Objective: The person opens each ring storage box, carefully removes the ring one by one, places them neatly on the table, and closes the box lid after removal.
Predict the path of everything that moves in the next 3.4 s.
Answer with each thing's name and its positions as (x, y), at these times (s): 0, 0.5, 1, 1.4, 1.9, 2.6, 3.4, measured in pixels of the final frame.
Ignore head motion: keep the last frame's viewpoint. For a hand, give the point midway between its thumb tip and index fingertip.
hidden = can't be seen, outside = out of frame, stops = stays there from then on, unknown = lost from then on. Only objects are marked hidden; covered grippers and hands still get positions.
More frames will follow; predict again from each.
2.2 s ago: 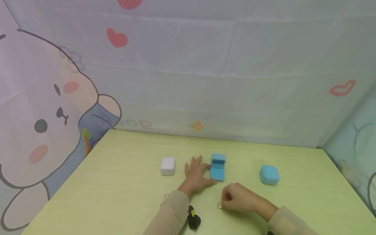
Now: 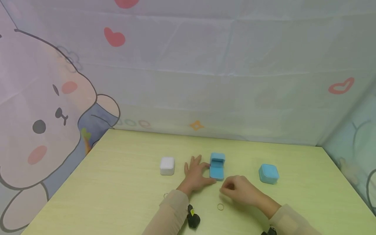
right hand: (217, 185) (218, 179) (219, 172) (221, 168) (224, 162) (226, 157) unknown

